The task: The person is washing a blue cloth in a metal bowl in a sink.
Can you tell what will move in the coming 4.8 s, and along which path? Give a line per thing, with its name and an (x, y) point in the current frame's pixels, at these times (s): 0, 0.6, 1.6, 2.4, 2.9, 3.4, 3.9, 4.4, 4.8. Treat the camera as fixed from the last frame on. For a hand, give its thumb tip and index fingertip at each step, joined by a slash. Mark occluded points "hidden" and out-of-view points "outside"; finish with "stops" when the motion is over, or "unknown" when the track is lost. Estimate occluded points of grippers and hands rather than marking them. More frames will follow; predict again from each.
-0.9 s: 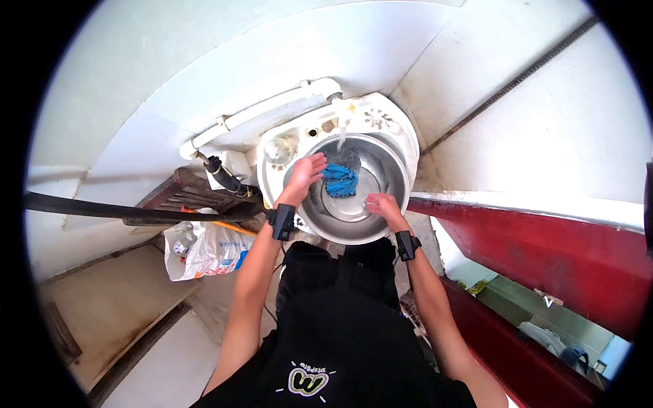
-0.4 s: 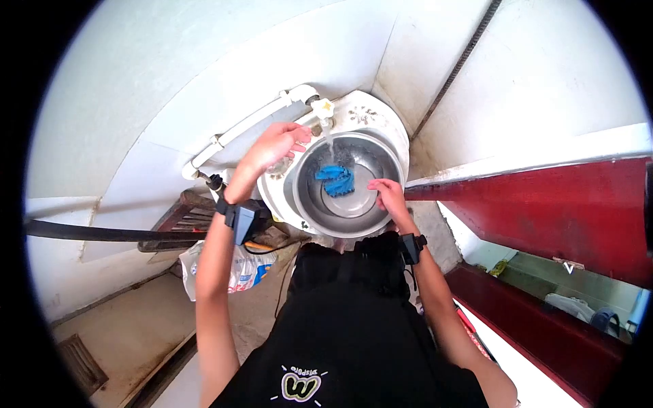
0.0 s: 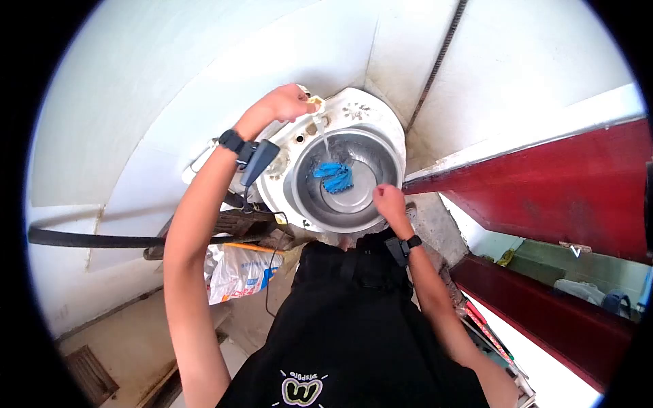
left hand: (317, 106)/(307, 108) (331, 102)/(308, 103) (294, 125)/(309, 115) (293, 117)/(304, 102) (316, 174)/(324, 171) (310, 118)/(311, 122) (323, 109)/(308, 102) (318, 112)/(314, 107) (308, 133)/(291, 132)
right hand: (377, 187)/(378, 187) (396, 196)/(402, 192) (339, 112)/(322, 115) (328, 105)/(315, 104) (353, 167)/(340, 166) (380, 173)/(380, 176) (395, 184)/(406, 182) (377, 199)/(374, 200) (380, 204)/(380, 196)

